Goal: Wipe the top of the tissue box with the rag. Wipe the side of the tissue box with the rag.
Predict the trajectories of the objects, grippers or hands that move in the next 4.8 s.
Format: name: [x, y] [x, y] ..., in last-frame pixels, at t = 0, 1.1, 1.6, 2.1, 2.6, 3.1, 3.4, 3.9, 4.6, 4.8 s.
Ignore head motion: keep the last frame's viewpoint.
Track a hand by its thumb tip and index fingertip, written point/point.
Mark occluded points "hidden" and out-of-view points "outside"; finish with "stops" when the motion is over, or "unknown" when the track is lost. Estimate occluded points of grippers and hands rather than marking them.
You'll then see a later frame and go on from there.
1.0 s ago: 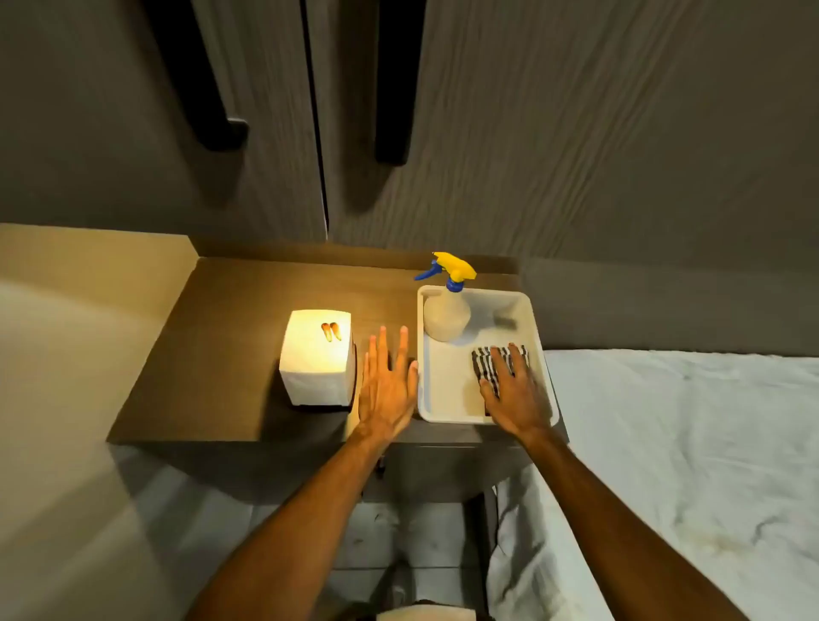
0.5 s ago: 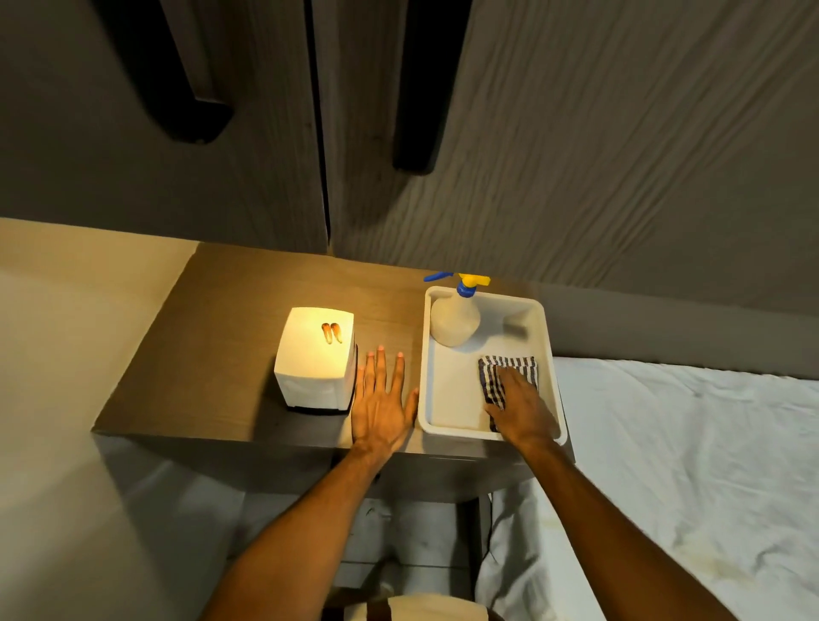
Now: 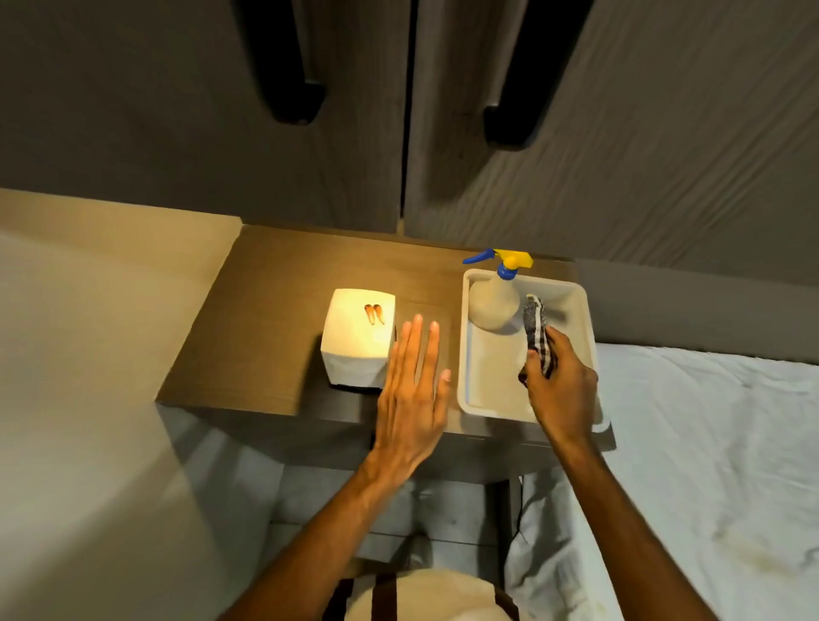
black and white checkered rag: [536, 333] [372, 299] [381, 289] [388, 297] [387, 313] [376, 322] [386, 296] [407, 309] [396, 353] [391, 341]
left hand: [442, 368]/[428, 327] [344, 320]/[337, 286] [341, 313]/[338, 283] [339, 309]/[336, 279] [342, 313]/[335, 280] [349, 320]/[336, 282] [339, 311]/[335, 281] [346, 311]/[337, 276] [336, 406]/[361, 311] [341, 408]/[362, 313]
right hand: [532, 351]/[545, 326] [359, 334]/[364, 295] [370, 314]/[381, 280] [378, 331]/[394, 294] [370, 347]/[389, 304] [346, 352]/[373, 311] [371, 328]/[393, 291] [409, 330]/[418, 312] [389, 372]/[402, 351] [380, 358]/[388, 338]

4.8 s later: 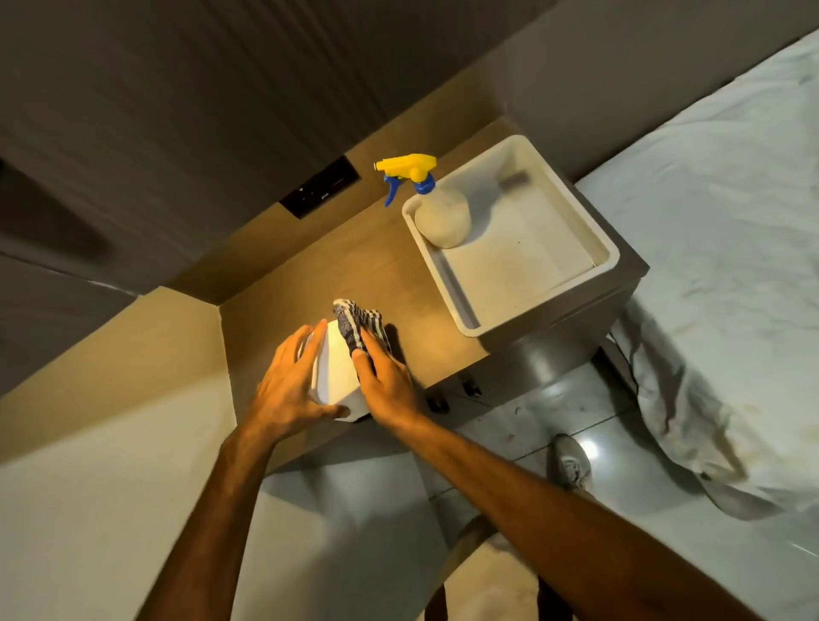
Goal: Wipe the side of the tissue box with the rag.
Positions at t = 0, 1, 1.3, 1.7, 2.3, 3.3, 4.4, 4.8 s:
black and white checkered rag: [360, 328] [362, 319] [371, 341] [370, 342] [362, 325] [375, 327] [374, 346] [380, 368]
left hand: [354, 411]/[320, 322] [362, 407]/[324, 323] [370, 386]/[319, 325] [352, 374]/[318, 322] [372, 399]/[322, 324] [374, 415]/[322, 326] [364, 405]/[320, 328] [357, 402]/[320, 321]
right hand: [359, 349]/[360, 325] [359, 332]/[358, 316] [366, 359]/[366, 336] [361, 366]/[364, 338] [360, 343]/[361, 325] [371, 338]/[369, 334] [360, 366]/[362, 348] [374, 382]/[373, 375]

